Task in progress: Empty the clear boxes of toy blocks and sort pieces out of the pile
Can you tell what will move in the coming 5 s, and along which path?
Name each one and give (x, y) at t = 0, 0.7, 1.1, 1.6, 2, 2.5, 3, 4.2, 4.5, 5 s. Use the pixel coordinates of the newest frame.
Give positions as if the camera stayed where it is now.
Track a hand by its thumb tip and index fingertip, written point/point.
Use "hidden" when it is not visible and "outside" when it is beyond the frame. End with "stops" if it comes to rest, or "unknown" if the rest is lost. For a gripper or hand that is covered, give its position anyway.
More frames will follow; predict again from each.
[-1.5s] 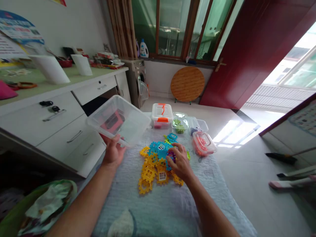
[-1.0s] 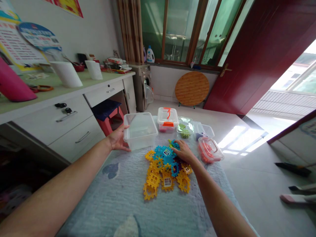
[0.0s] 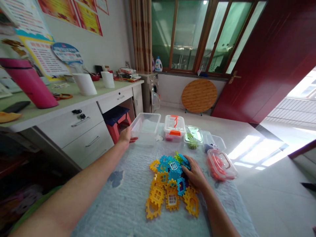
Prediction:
large open clear box: (145, 128) (151, 121) stops
clear box with orange latches: (174, 130) (174, 130) (174, 130) (174, 130) (174, 130) (173, 129) (173, 130) (176, 169) (173, 169) (172, 172)
clear lid with orange handle: (175, 122) (175, 122) (175, 122) (175, 122) (175, 122) (174, 122) (175, 126) (178, 164) (175, 165) (176, 168)
bunch of red and purple blocks: (172, 136) (172, 136) (172, 136) hidden hidden hidden (171, 134) (177, 176) (174, 175) (173, 179)
left hand: (133, 128)/(135, 129) (140, 119)/(141, 120) unknown
right hand: (183, 166)/(182, 156) (182, 167)/(182, 156) (182, 167)/(181, 156) (182, 167)/(182, 156) (187, 161)/(186, 154) (173, 125)/(173, 122) (177, 125)/(178, 122) (198, 164)/(198, 159) (203, 164)/(195, 161) (186, 172)/(185, 162)

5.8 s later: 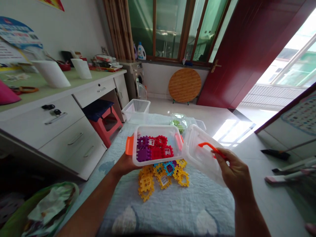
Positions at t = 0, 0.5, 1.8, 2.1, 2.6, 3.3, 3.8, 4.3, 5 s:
clear box with orange latches: (157, 145) (143, 149) (127, 142) (140, 151) (154, 153) (151, 155) (153, 156) (155, 151) (158, 113)
clear lid with orange handle: (206, 153) (201, 169) (192, 164) (184, 152) (154, 146) (151, 149) (153, 150) (156, 145) (158, 108)
bunch of red and purple blocks: (154, 148) (141, 142) (158, 173) stops
left hand: (149, 165)/(146, 143) (131, 159)/(130, 135) (128, 161)/(118, 139) (135, 171)/(128, 143) (148, 172)/(147, 152) (123, 163)/(130, 145) (132, 156)/(133, 149) (139, 152)/(135, 142) (158, 121)/(155, 123)
right hand: (216, 154)/(213, 150) (206, 170)/(203, 168) (199, 165)/(197, 164) (193, 153)/(191, 150) (167, 142)/(162, 144) (174, 146)/(173, 137) (174, 152)/(175, 140) (175, 150)/(177, 136) (183, 149)/(183, 142)

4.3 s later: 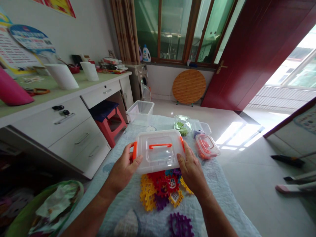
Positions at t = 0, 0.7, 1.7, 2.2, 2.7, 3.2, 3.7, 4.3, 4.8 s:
clear box with orange latches: (159, 154) (162, 116) stops
clear lid with orange handle: (159, 149) (162, 111) stops
clear clamshell container: (182, 125) (182, 125) (182, 125) (181, 128) (179, 132) (177, 138) (167, 142) (160, 137) (165, 142)
bunch of green blocks: (181, 127) (181, 127) (181, 127) (179, 130) (177, 134) (175, 138) (161, 144) (170, 168) (170, 168)
left hand: (143, 155)/(138, 144) (162, 123)/(159, 125) unknown
right hand: (179, 154)/(182, 139) (187, 153)/(188, 145) (188, 158)/(187, 153) (188, 159)/(186, 154) (188, 159)/(187, 154) (187, 147)/(189, 146) (191, 152)/(193, 153) (191, 154)/(193, 155) (178, 151)/(179, 152)

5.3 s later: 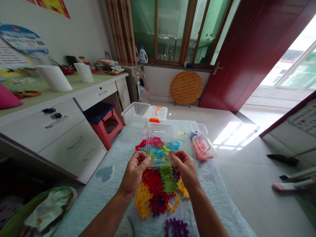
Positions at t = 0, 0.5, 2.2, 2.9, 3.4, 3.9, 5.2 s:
clear clamshell container: (160, 146) (180, 134) (174, 119) stops
small clear box with pink latches: (203, 149) (203, 149) (203, 149) (203, 149) (202, 149) (183, 159) (173, 159)
small clear lid with white handle: (204, 145) (204, 145) (204, 145) (204, 145) (203, 145) (184, 155) (173, 155)
bunch of orange blocks: (201, 149) (201, 149) (201, 149) (201, 149) (201, 149) (182, 159) (172, 160)
left hand: (151, 157)/(147, 158) (171, 138)/(166, 140) (172, 121)/(171, 123) (159, 148)/(156, 146) (159, 157)/(160, 150) (173, 150)/(173, 147) (161, 151)/(166, 147)
right hand: (172, 155)/(174, 156) (193, 149)/(192, 147) (185, 156)/(184, 154) (196, 150)/(194, 148) (207, 149)/(212, 146) (191, 161)/(190, 148) (187, 152)/(183, 150)

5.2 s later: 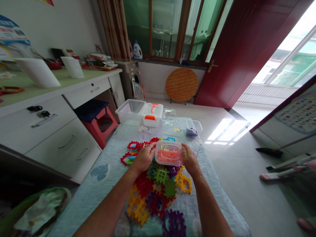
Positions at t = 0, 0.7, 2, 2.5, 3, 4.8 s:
small clear box with pink latches: (169, 155) (164, 155) (137, 142) (158, 154) (160, 157) (158, 157)
small clear lid with white handle: (169, 151) (169, 151) (176, 151) (165, 150) (164, 153) (159, 154)
bunch of orange blocks: (168, 156) (163, 157) (153, 158) stops
left hand: (157, 148)/(162, 144) (161, 163)/(157, 139) (136, 150)/(127, 122) (156, 167)/(153, 137) (159, 169)/(155, 138) (151, 161)/(151, 140)
right hand: (183, 147)/(178, 146) (182, 147)/(179, 146) (180, 146)/(178, 147) (176, 147)/(171, 146) (175, 150)/(167, 148) unknown

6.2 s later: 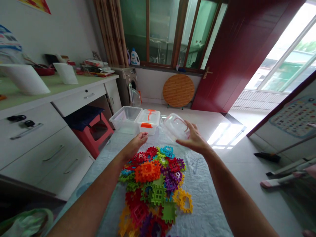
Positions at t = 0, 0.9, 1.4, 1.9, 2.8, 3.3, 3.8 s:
small clear box with pink latches: (176, 129) (181, 124) stops
small clear lid with white handle: (177, 126) (181, 120) stops
small clear tub: (192, 136) (192, 136) (192, 135) (191, 137) (160, 163) (141, 154) (165, 163)
small bunch of purple blocks: (189, 140) (189, 140) (190, 139) (191, 140) (156, 163) (162, 174) (172, 180)
left hand: (148, 138)/(149, 135) (130, 152)/(130, 151) (129, 153)/(129, 151) (137, 155)/(138, 152) (161, 177)/(157, 145) (148, 164)/(126, 137) (161, 160)/(151, 142)
right hand: (177, 141)/(183, 121) (176, 125)/(187, 123) (189, 126)/(196, 126) (194, 138)/(194, 137) (166, 164)/(164, 156) (164, 166)/(162, 160) (178, 158)/(177, 159)

